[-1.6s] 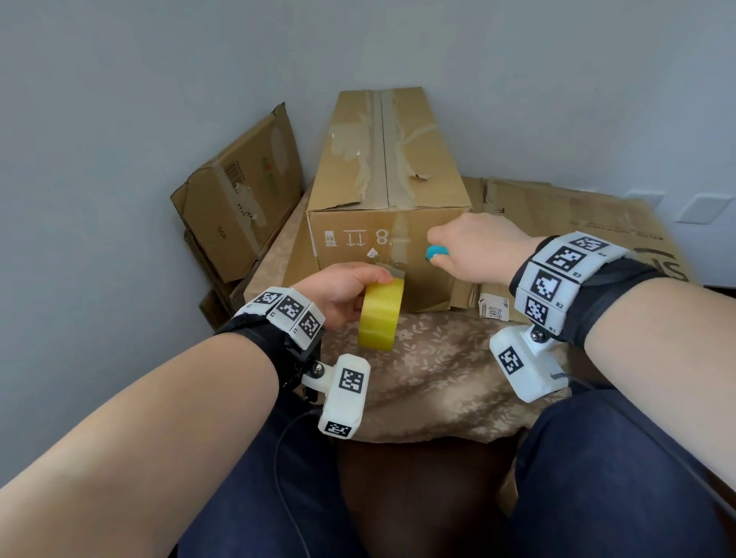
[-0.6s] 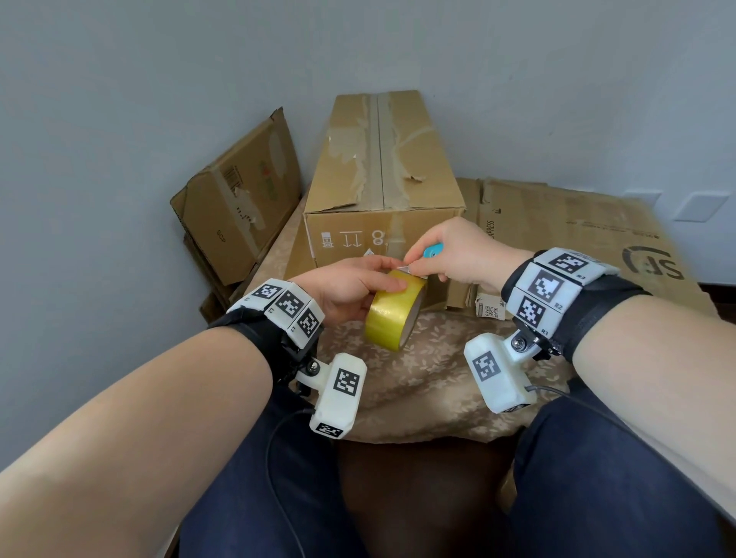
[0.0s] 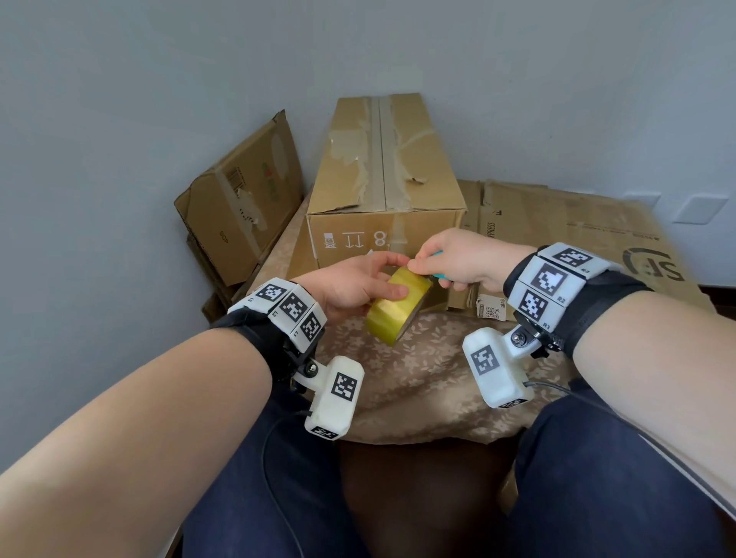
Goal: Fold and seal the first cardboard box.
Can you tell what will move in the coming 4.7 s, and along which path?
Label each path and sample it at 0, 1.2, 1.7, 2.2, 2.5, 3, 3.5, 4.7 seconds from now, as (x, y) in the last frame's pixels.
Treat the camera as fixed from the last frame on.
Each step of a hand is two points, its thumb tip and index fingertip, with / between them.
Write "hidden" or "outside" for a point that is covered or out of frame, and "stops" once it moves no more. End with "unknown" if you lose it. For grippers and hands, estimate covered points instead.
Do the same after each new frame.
yellow tape roll: (398, 306) (280, 262) (305, 249) (344, 255) (327, 256) (281, 254) (298, 258) (298, 258)
small blue cutter: (439, 274) hidden hidden hidden (427, 182) (361, 180) (371, 188) (492, 199)
long cardboard box with white stripe: (384, 193) (375, 196) (391, 196) (418, 198) (416, 198) (410, 190) (420, 191) (425, 199)
left hand: (405, 294)/(412, 269) (283, 249)/(309, 239) (339, 197)/(326, 221) (387, 209)/(368, 233) (350, 228)/(344, 238) (290, 253)/(281, 255) (325, 237)/(324, 233) (461, 240)/(441, 191)
right hand: (405, 261)/(410, 265) (362, 192)/(370, 192) (454, 185)/(462, 198) (505, 189)/(504, 198) (420, 176)/(419, 180) (371, 178)/(366, 189) (365, 183)/(363, 190) (484, 189)/(484, 197)

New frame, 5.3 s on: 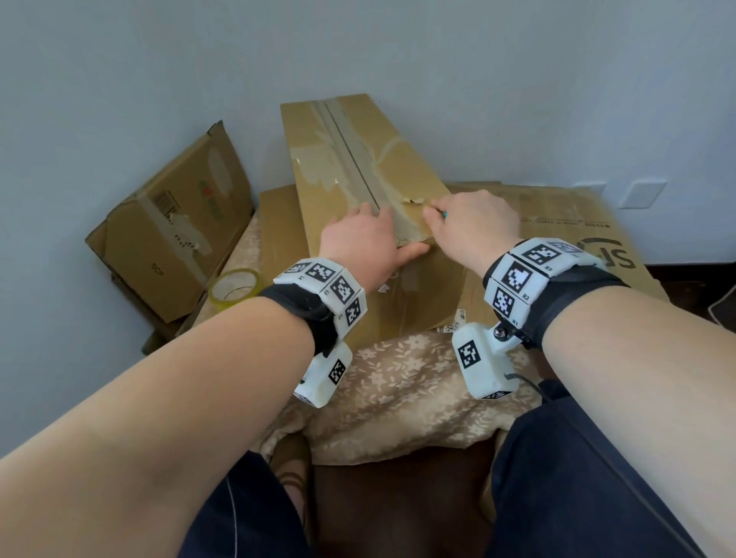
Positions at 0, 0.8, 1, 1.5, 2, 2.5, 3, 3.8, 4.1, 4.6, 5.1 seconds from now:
small blue cutter: (443, 214) hidden hidden hidden hidden (457, 220) (484, 217) (530, 212) hidden hidden hidden
long cardboard box with white stripe: (374, 213) (373, 206) (372, 207) (372, 207) (372, 208) (367, 214) (405, 217) (426, 222) (440, 207) (456, 186) (465, 184)
left hand: (428, 241)/(384, 212) (415, 282)/(398, 205) (416, 266)/(421, 202) (396, 265)/(421, 201) (415, 263)/(399, 203) (345, 224)/(314, 228) (416, 183)/(398, 147) (310, 196)/(303, 193) (327, 103)/(339, 85) (418, 5)/outside (395, 75)/(453, 63)
right hand: (431, 203)/(432, 212) (433, 206)/(437, 213) (434, 209)/(438, 212) (436, 211)/(432, 203) (439, 210)/(432, 202) (440, 207)/(437, 197) (500, 237)/(503, 270) (512, 208)/(519, 193) (513, 197)/(514, 189) (516, 192)/(519, 183) (522, 211)/(514, 188)

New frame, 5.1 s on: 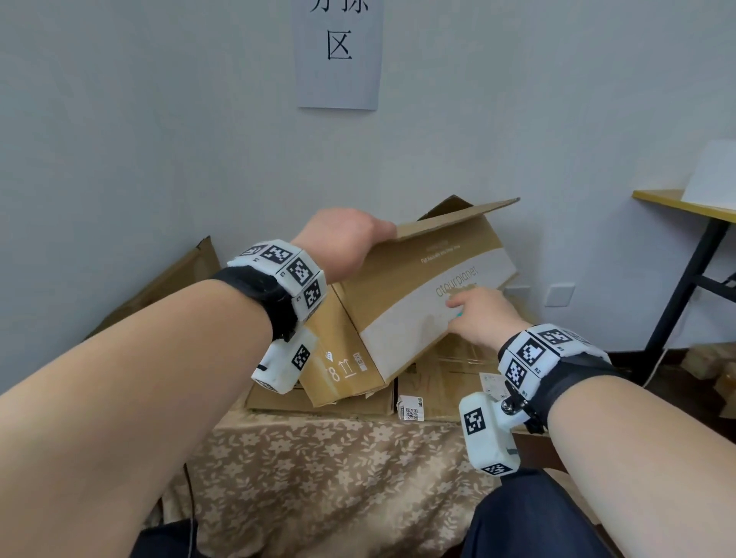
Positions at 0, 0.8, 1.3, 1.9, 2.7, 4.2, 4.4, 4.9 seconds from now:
long cardboard box with white stripe: (408, 299) (413, 321) (422, 307) (431, 302) (421, 293) outside outside outside
left hand: (356, 233)/(394, 226) (362, 306)/(414, 303) (345, 323)/(320, 306) (363, 344)/(362, 307) (314, 330)/(303, 319) (613, 446)/(614, 411) (609, 452)/(600, 429) (555, 417)/(533, 404)
right hand: (452, 318)/(446, 301) (436, 295)/(420, 274) (396, 300)/(411, 308) (424, 314)/(424, 293) (412, 323)/(414, 310) (702, 417)/(716, 414) (703, 431)/(711, 428) (689, 440)/(694, 439)

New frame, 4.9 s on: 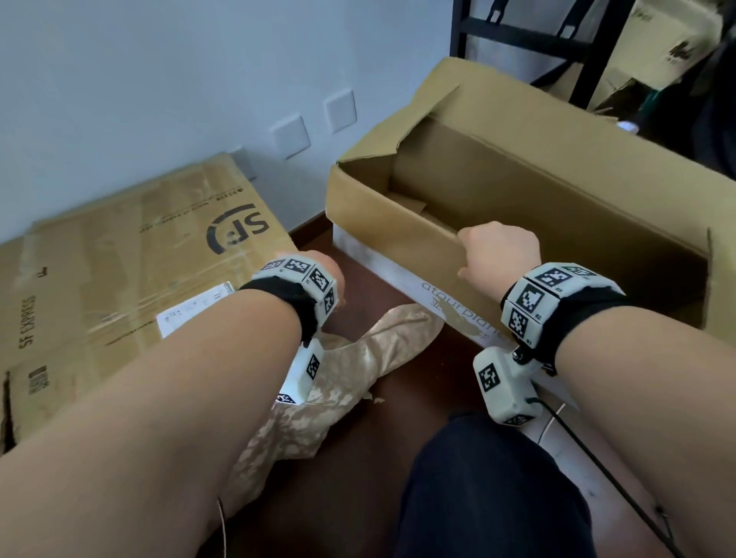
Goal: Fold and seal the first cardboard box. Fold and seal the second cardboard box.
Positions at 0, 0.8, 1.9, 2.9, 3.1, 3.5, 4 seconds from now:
long cardboard box with white stripe: (535, 224) (489, 210) (378, 198) (373, 201) stops
left hand: (342, 301)/(316, 296) (398, 244)/(398, 243) (353, 235)/(354, 231) (384, 232)/(377, 231) (371, 210)/(371, 208) (132, 260)/(133, 254) outside
right hand: (469, 257)/(471, 256) (453, 246)/(445, 248) (439, 247)/(426, 241) (429, 245)/(422, 243) (412, 235)/(406, 232) (270, 256)/(272, 254) (24, 420)/(35, 393)

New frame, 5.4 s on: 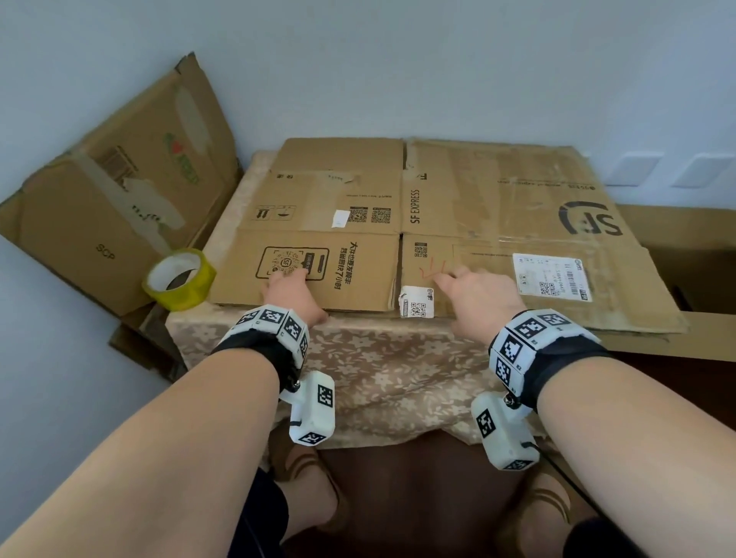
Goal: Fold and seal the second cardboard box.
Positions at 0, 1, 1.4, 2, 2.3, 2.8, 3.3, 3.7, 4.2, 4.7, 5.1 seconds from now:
SF Express cardboard box: (425, 230) (454, 191) (488, 158) (562, 140) (540, 138) (505, 163) (497, 144) (478, 187) (478, 187) (470, 183) (474, 181)
left hand: (326, 319)/(303, 272) (306, 176)/(328, 165) (242, 57)/(302, 29) outside outside outside (365, 83)/outside (376, 221)/(374, 183) (375, 279)/(374, 254) (377, 285)/(392, 234) (379, 254)/(382, 230)
right hand: (458, 318)/(436, 276) (580, 165)/(550, 169) outside/(713, 26) unknown

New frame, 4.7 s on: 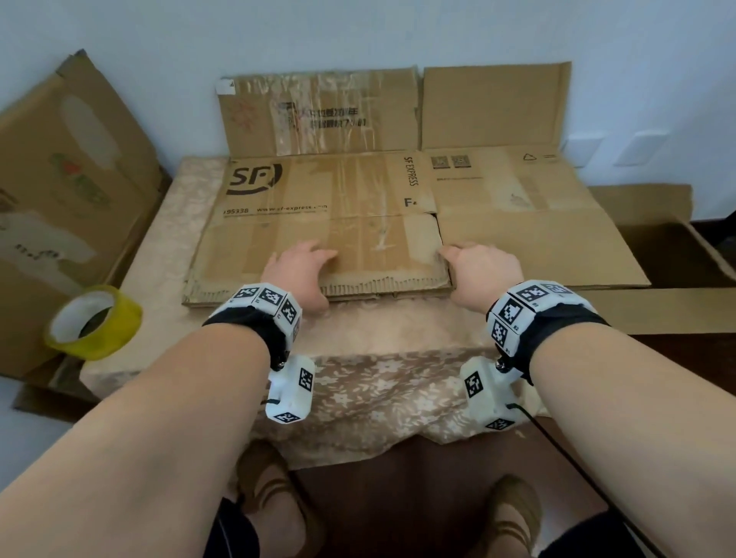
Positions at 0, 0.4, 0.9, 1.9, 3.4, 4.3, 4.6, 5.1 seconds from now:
SF Express cardboard box: (408, 190) (411, 189) (415, 183) (372, 174) (350, 260) (333, 251) (334, 238) (326, 224)
left hand: (321, 306)/(334, 247) (318, 274)/(321, 245) (290, 214)/(300, 204) outside outside outside outside outside
right hand: (456, 286)/(441, 258) (464, 259)/(464, 242) (480, 270)/(473, 237) outside outside outside (569, 4)/outside (474, 26)/outside

